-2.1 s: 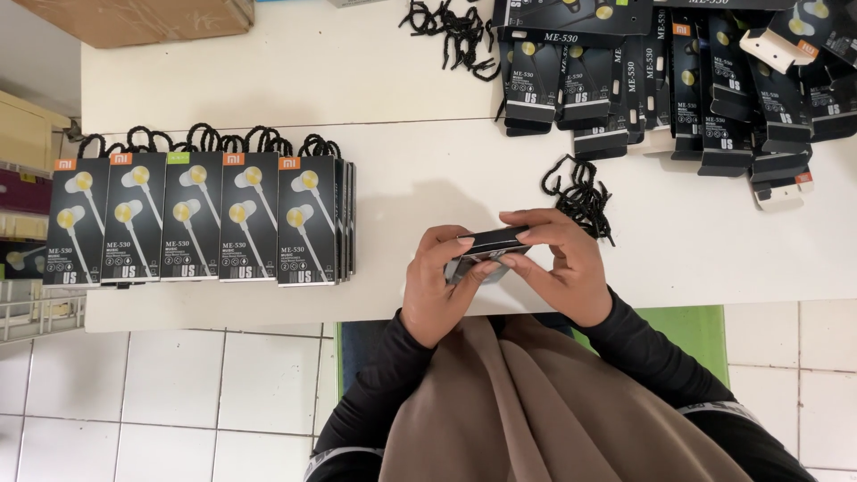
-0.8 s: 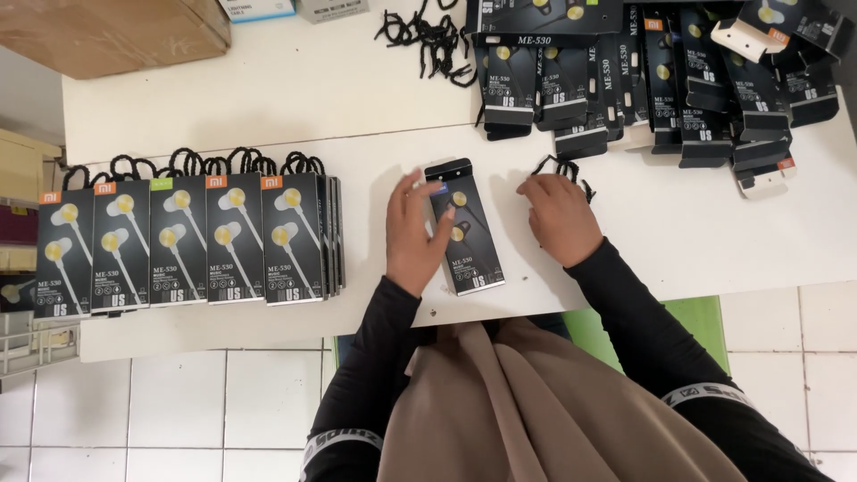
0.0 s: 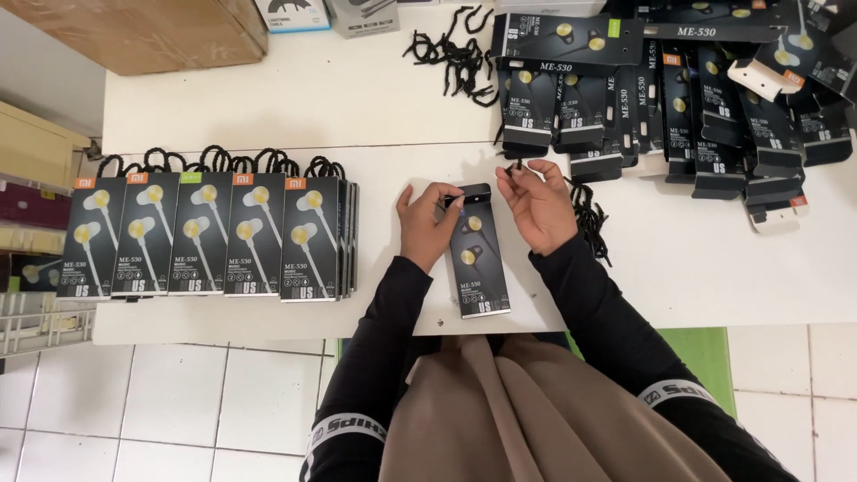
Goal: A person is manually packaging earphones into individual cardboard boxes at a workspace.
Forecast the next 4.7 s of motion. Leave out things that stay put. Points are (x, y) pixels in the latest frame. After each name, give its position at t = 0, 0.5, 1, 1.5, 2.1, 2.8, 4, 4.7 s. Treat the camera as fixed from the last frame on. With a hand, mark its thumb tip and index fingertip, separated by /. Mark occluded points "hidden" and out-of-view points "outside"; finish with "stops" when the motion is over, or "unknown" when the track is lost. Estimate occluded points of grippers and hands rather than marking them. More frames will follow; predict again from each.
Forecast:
short black handle cord: (516, 167) (486, 163) (469, 179) (462, 179) (464, 185) (457, 181) (454, 182) (465, 182)
left hand: (462, 199)/(462, 196) (469, 193)/(461, 180) (461, 190)/(460, 179) (451, 180)/(457, 173) (452, 186)/(454, 177) (457, 187)/(457, 187) (452, 190)/(451, 179) (443, 190)/(443, 165)
right hand: (516, 173)/(530, 168) (481, 176)/(503, 157) (477, 185)/(494, 156) (462, 190)/(470, 169) (485, 179)/(470, 165) (480, 188)/(480, 176) (493, 168)/(490, 164) (467, 191)/(481, 169)

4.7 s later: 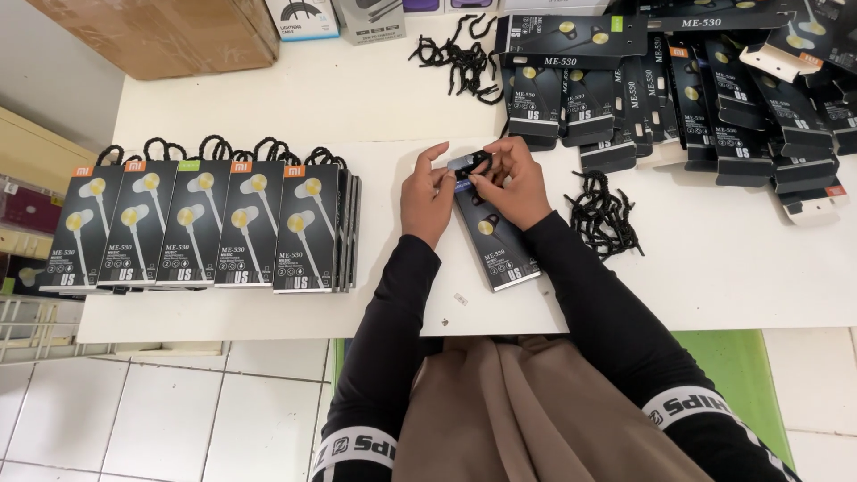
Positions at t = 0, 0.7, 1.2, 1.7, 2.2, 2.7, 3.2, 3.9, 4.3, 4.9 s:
black earphone box with blue label: (497, 230) (494, 235) (493, 240) (500, 246) (500, 247) (504, 252) (483, 250) (479, 243) (474, 222) (479, 201)
short black handle cord: (470, 167) (469, 174) (471, 179) (470, 183) (470, 185) (473, 193) (468, 190) (457, 176) (452, 170) (489, 145)
left hand: (447, 175)/(447, 149) (458, 172)/(468, 167) (441, 161)/(459, 181) (445, 184)/(443, 153) (445, 191)/(446, 153) (451, 196)/(461, 159) (439, 175)/(446, 163) (442, 166)/(445, 166) (421, 159)/(425, 157) (446, 169)/(434, 137)
right hand: (472, 177)/(487, 153) (477, 176)/(487, 165) (461, 188)/(478, 152) (483, 159)/(473, 157) (484, 156)/(476, 168) (486, 156)/(482, 174) (483, 157)/(485, 178) (455, 187)/(472, 193) (451, 198)/(478, 156) (484, 161)/(490, 158)

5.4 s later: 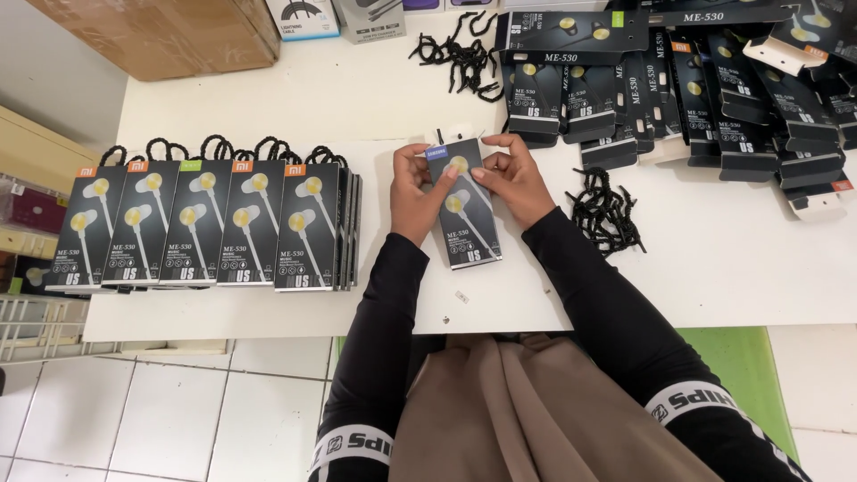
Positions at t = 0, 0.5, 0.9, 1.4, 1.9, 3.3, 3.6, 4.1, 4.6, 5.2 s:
black earphone box with blue label: (463, 204) (464, 226) (466, 228) (466, 227) (467, 229) (472, 236) (475, 238) (472, 224) (476, 240) (478, 253)
short black handle cord: (449, 137) (462, 157) (466, 160) (458, 161) hidden (471, 161) (475, 163) (460, 148) (454, 164) (447, 172)
left hand: (454, 167)/(427, 147) (460, 179)/(443, 169) (457, 181)/(455, 158) (456, 180)/(452, 154) (458, 179)/(457, 173) (469, 196)/(457, 166) (472, 200)/(460, 169) (461, 179)/(448, 164) (449, 173)/(440, 160) (443, 174)/(433, 160)
right hand: (475, 171)/(484, 143) (472, 184)/(485, 169) (468, 186)/(479, 166) (468, 185)/(465, 163) (468, 186)/(465, 166) (481, 169)/(482, 166) (483, 173)/(485, 171) (466, 187)/(474, 157) (463, 202)/(468, 180) (463, 217)/(463, 194)

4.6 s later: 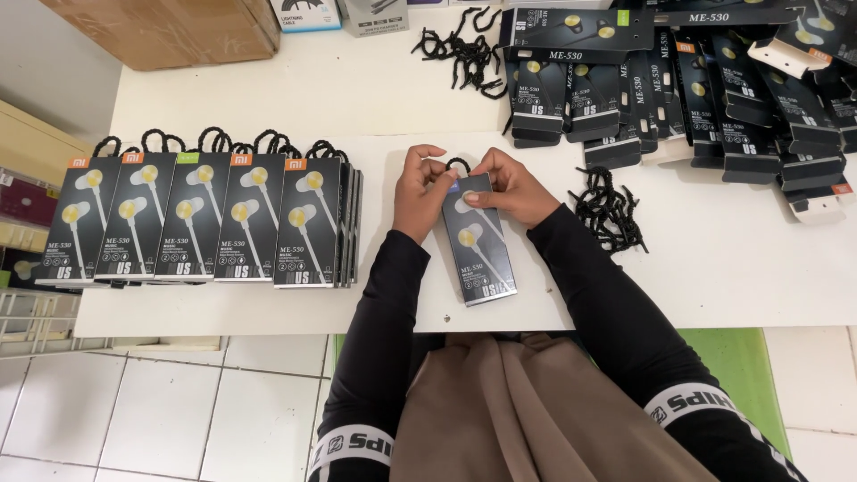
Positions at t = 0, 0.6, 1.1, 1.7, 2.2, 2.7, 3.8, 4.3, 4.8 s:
black earphone box with blue label: (478, 238) (480, 252) (478, 251) (469, 206) (459, 187) (465, 201) (462, 187) (472, 190) (470, 175)
short black handle cord: (457, 161) (449, 169) (447, 170) (477, 124) (458, 104) (481, 123) (481, 111) (491, 110) (480, 95)
left hand: (451, 170)/(443, 157) (445, 171)/(435, 157) (442, 174)/(435, 162) (460, 176)/(449, 143) (435, 158)/(420, 124) (454, 171)/(455, 143) (445, 164)/(456, 145) (468, 181)/(458, 147) (448, 163)/(453, 141)
right hand: (465, 199)/(471, 177) (465, 215)/(465, 192) (465, 212)/(464, 190) (483, 165)/(503, 150) (474, 207)/(486, 124) (485, 171)/(496, 139) (465, 195)/(500, 118) (490, 156)/(501, 141) (489, 178)/(506, 107)

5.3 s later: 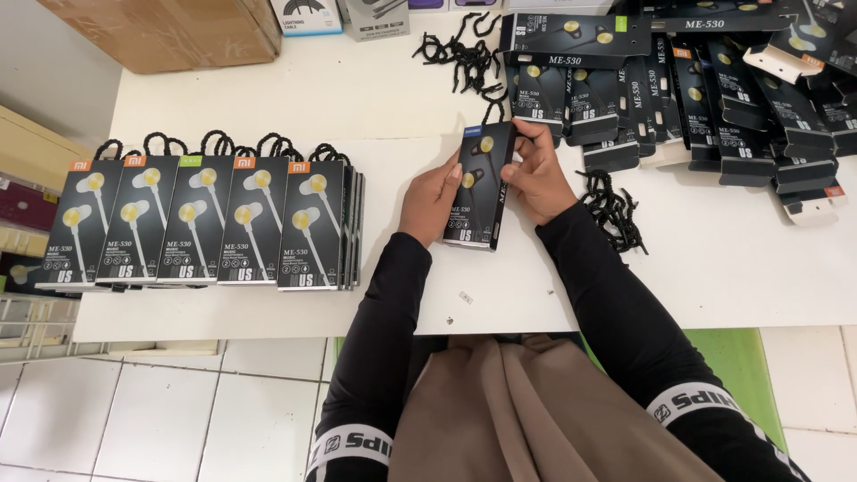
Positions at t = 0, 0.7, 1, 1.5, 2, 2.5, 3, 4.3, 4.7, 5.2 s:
black earphone box with blue label: (481, 185) (481, 187) (484, 184) (474, 171) (466, 216) (468, 219) (473, 229) stops
short black handle cord: (495, 104) (492, 109) (503, 107) (488, 95) (464, 135) (468, 140) (480, 152) stops
left hand: (457, 168)/(463, 145) (464, 175)/(470, 151) (483, 193)/(474, 155) (454, 165)/(464, 153) (456, 170)/(449, 135) (454, 174)/(454, 144) (475, 188)/(479, 153) (476, 190)/(481, 160) (475, 188)/(477, 153) (475, 190)/(476, 154)
right hand: (502, 167)/(518, 120) (501, 154)/(492, 132) (500, 154)/(507, 131) (486, 170)/(510, 117) (482, 171)/(482, 154) (489, 159)/(483, 152) (490, 159)/(482, 146) (495, 155)/(488, 140) stops

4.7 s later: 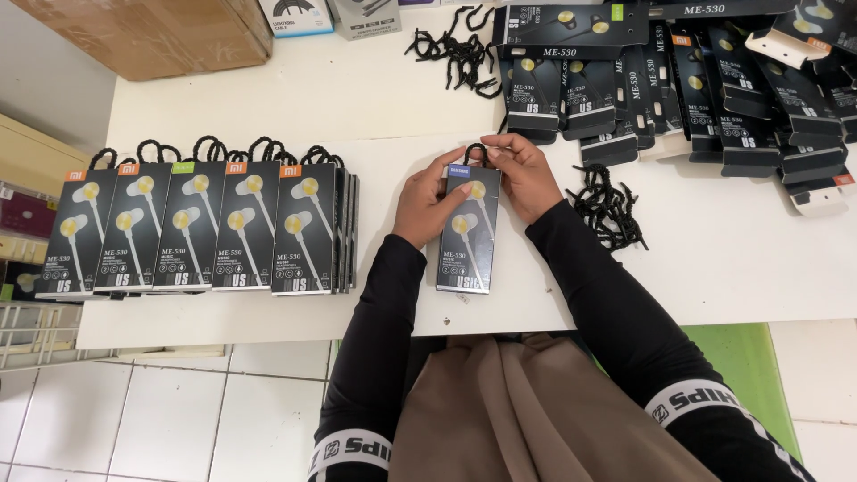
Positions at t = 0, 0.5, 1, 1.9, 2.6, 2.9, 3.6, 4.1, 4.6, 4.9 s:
black earphone box with blue label: (469, 229) (468, 229) (468, 229) (468, 220) (460, 213) (473, 153) (466, 148) (392, 194) (68, 264) (16, 244)
short black handle cord: (477, 147) (477, 146) (477, 148) (469, 137) (457, 126) (524, 101) (528, 100) (407, 106) (61, 166) outside
left hand: (468, 187)/(469, 152) (468, 189)/(468, 153) (468, 189)/(469, 152) (457, 181)/(452, 144) (448, 170)/(438, 134) (392, 161)/(415, 132) (452, 200)/(386, 155) (383, 270)/(314, 250) (119, 314)/outside (79, 285)/outside
right hand: (489, 152)/(482, 138) (488, 153)/(486, 137) (485, 156)/(486, 135) (493, 148)/(496, 128) (472, 178)/(481, 149) (512, 135)/(526, 133) (505, 137)/(528, 127) (439, 153)/(442, 143) (152, 235)/(122, 180) (61, 207)/(34, 165)

